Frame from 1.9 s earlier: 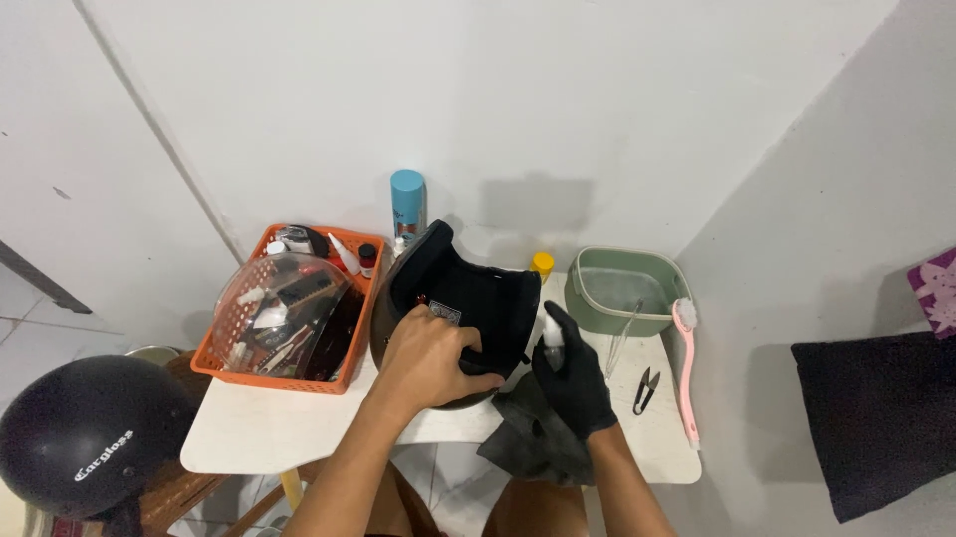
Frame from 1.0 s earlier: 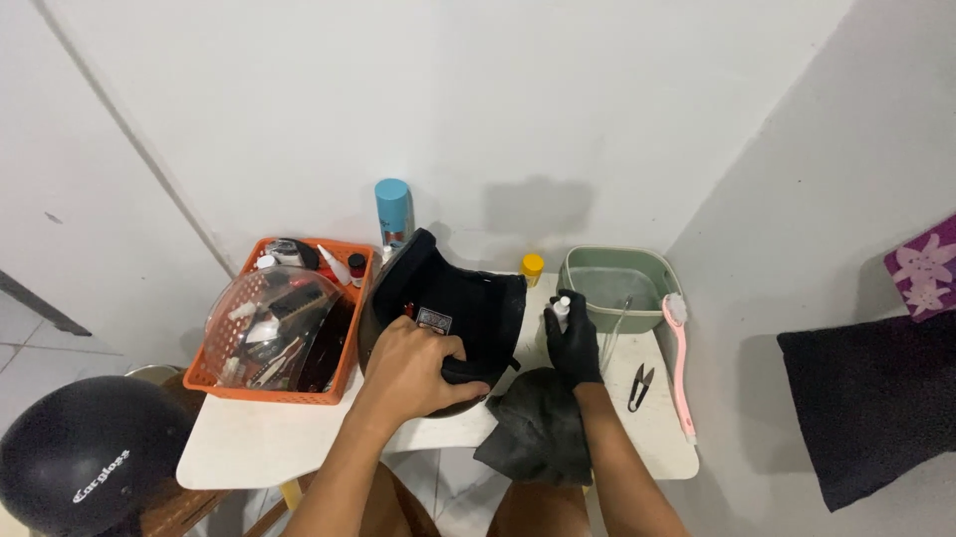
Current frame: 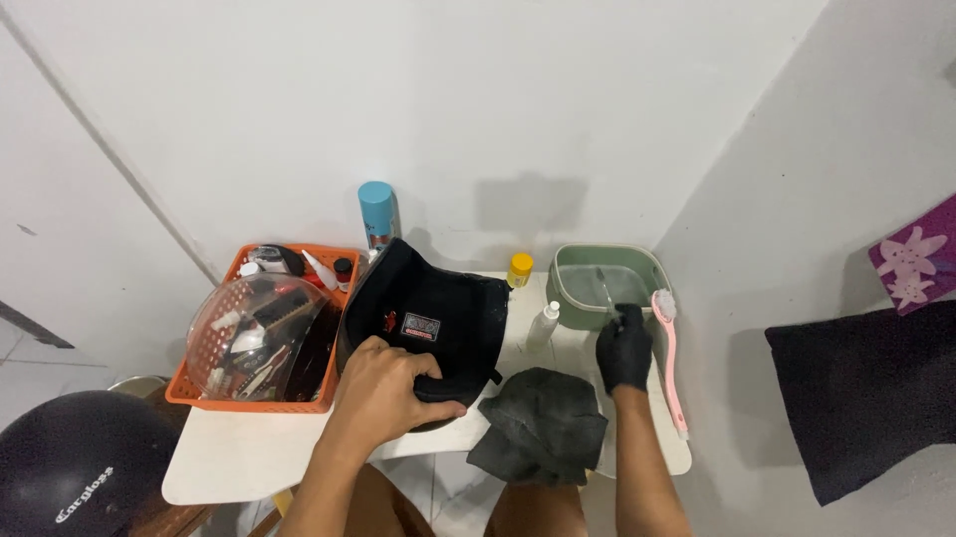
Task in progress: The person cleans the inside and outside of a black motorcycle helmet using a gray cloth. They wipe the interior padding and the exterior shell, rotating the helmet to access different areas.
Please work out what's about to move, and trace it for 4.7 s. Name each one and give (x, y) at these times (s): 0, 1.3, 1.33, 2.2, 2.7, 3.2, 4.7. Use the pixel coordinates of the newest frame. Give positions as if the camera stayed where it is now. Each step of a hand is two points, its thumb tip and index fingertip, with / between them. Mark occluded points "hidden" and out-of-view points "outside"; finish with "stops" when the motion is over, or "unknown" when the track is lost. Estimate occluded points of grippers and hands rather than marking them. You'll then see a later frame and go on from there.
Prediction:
clear toothbrush: (609, 297) (539, 353) (533, 358) (512, 338) (513, 351) (499, 378) (522, 321)
left hand: (465, 414)/(435, 378) (453, 410)/(434, 383) (452, 411)/(433, 384) (443, 421)/(429, 388) (442, 425)/(428, 389) (438, 427)/(424, 389) (429, 432)/(416, 395)
right hand: (615, 329)/(615, 310) (573, 359)/(569, 348) (561, 366)/(556, 355) (543, 351)/(541, 347) (538, 355)/(536, 351) (531, 364)/(529, 358) (546, 339)/(547, 336)

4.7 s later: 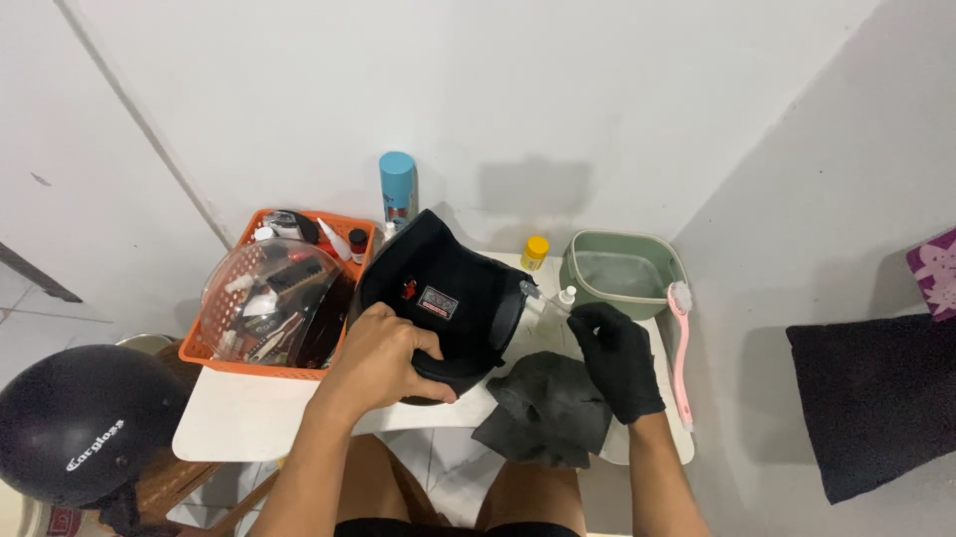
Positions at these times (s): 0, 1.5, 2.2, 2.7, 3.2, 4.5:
clear toothbrush: (550, 301) (542, 308) (539, 322) (542, 319) (541, 317) (610, 310)
right hand: (567, 322)/(566, 319) (567, 323)/(568, 322) (569, 336)/(568, 334) (571, 326)/(572, 329) (559, 327)/(561, 322) (574, 381)/(598, 349)

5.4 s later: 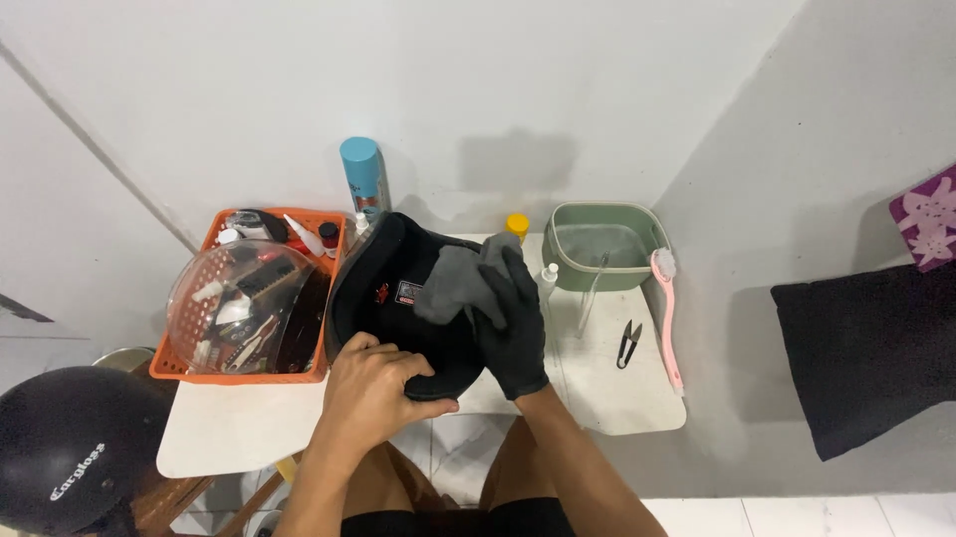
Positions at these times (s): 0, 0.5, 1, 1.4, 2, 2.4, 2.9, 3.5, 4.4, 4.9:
black open-face helmet with gray stripes: (414, 304) (417, 304) (412, 311) (424, 314) (414, 314) (415, 320) (408, 323) (405, 332) (410, 321) (407, 318)
gray cloth: (468, 285) (482, 333) (450, 280) (487, 317) (496, 340) (479, 323) (500, 320) (476, 290) (470, 276) (479, 303)
left hand: (456, 409)/(425, 375) (457, 408)/(427, 378) (454, 416)/(426, 381) (466, 428)/(430, 399) (454, 428)/(424, 396) (457, 432)/(427, 402) (459, 427)/(425, 404) (385, 293)/(345, 241) (371, 249)/(380, 229) (363, 251)/(373, 228)
right hand: (472, 303)/(483, 265) (491, 372)/(485, 335) (490, 301)/(499, 273) (496, 342)/(519, 300) (538, 366)/(534, 326) (489, 365)/(493, 318) (542, 346)/(549, 309) (481, 305)/(507, 276) (473, 278)/(492, 266) (509, 305)/(511, 274)

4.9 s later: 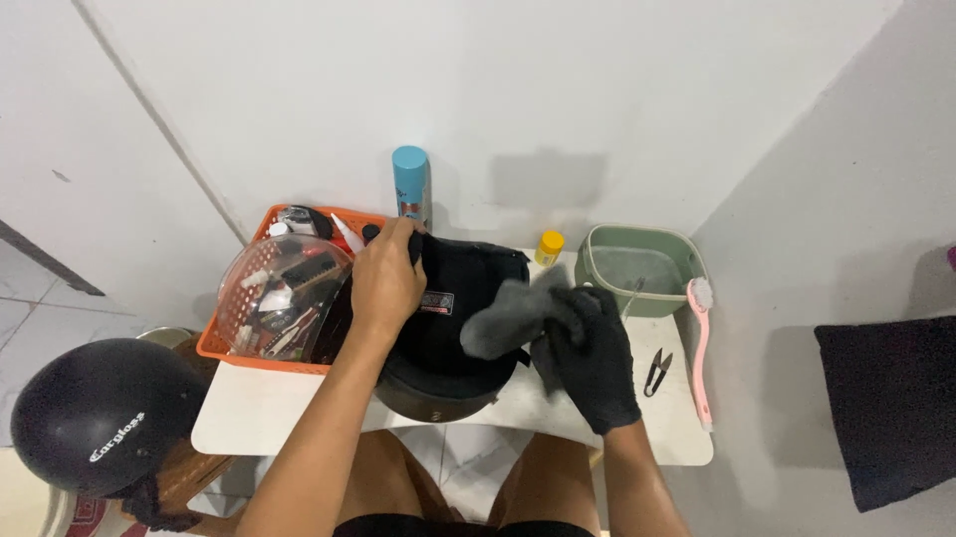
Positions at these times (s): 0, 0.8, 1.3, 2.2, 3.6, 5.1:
black open-face helmet with gray stripes: (447, 325) (460, 329) (464, 338) (458, 339) stops
gray cloth: (518, 318) (518, 294) (516, 290) (517, 291) (511, 287) (495, 306)
left hand: (412, 256)/(423, 235) (434, 260)/(447, 239) (437, 269)/(460, 245) (438, 273)/(450, 249) (429, 267)/(436, 245) (422, 271)/(427, 249)
right hand: (548, 323)/(552, 293) (524, 327)/(517, 289) (546, 334)/(544, 290) (519, 310)/(534, 283) (516, 304)/(547, 265) (497, 328)/(543, 261)

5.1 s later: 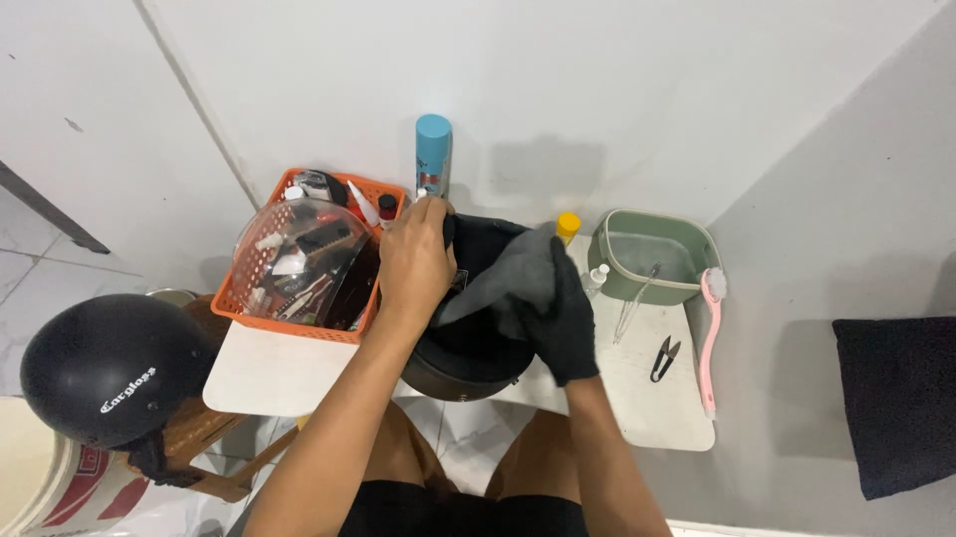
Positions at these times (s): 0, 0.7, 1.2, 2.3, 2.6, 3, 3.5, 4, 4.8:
black open-face helmet with gray stripes: (469, 309) (463, 323) (473, 326) (479, 290) (468, 267) (472, 261) (485, 257) stops
gray cloth: (511, 280) (550, 356) (541, 358) (543, 363) (538, 363) (544, 364) (540, 359) (539, 358) (526, 345)
left hand: (440, 241)/(448, 218) (421, 263)/(429, 236) (451, 282)/(447, 245) (492, 365)/(503, 353) (486, 343)/(496, 334) (478, 331)/(487, 327) stops
right hand: (511, 302)/(562, 237) (575, 356)/(577, 345) (575, 361)/(580, 345) (578, 353)/(579, 336) (569, 356)/(575, 337) (571, 353)/(579, 335) (568, 354)/(584, 335) (570, 354)/(581, 336) (541, 334)/(558, 290)

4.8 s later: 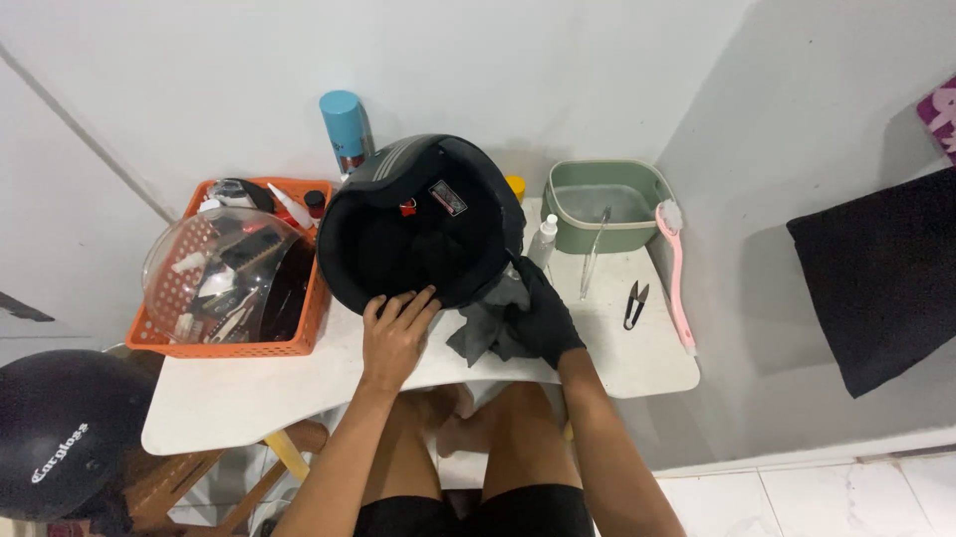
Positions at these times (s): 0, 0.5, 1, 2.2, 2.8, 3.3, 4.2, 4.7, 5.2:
black open-face helmet with gray stripes: (421, 227) (421, 226) (422, 225) (424, 238) (423, 236) (428, 240) (445, 255) (450, 259) (444, 270)
gray cloth: (491, 319) (503, 310) (536, 326) (505, 335) (496, 343) (520, 332) (514, 367) (379, 394) (411, 370)
left hand: (427, 310)/(437, 305) (429, 310)/(438, 307) (429, 308)/(434, 307) (430, 311)/(435, 298) (429, 312)/(433, 296) (432, 317)/(434, 303) (510, 403)/(496, 382) (379, 411)/(361, 398) (471, 354)/(423, 329)
right hand: (504, 304)/(514, 255) (520, 287)/(528, 258) (565, 328)/(576, 309) (511, 321)/(523, 308) (530, 311)/(545, 281) (485, 212)/(515, 124) (514, 223)/(524, 184) (507, 242)/(528, 198) (509, 270)/(524, 211)

